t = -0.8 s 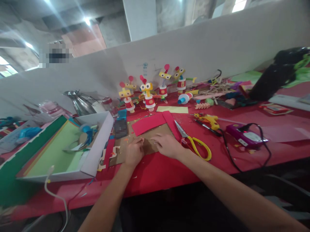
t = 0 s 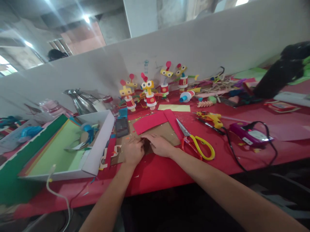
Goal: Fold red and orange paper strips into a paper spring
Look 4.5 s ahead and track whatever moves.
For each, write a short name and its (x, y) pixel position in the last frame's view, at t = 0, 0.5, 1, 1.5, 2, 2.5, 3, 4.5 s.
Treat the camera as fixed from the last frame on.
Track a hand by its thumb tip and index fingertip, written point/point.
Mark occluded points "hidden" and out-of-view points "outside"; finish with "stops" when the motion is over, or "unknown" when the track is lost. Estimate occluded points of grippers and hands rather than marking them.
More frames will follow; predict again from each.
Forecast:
red and orange folded paper spring: (142, 139) (142, 140) (143, 140) (140, 138) (138, 139) (139, 135) (154, 123) (153, 126)
left hand: (141, 144)/(145, 142) (142, 146)/(145, 143) (142, 146)/(145, 144) (140, 143)/(141, 134) (140, 141)/(136, 128) (142, 137)/(140, 129) (148, 123)/(150, 118) (152, 125)/(151, 122)
right hand: (152, 145)/(141, 138) (150, 144)/(140, 139) (150, 144)/(142, 140) (154, 140)/(145, 133) (155, 140)/(147, 133) (154, 139)/(147, 132) (151, 129)/(148, 119) (154, 129)/(149, 125)

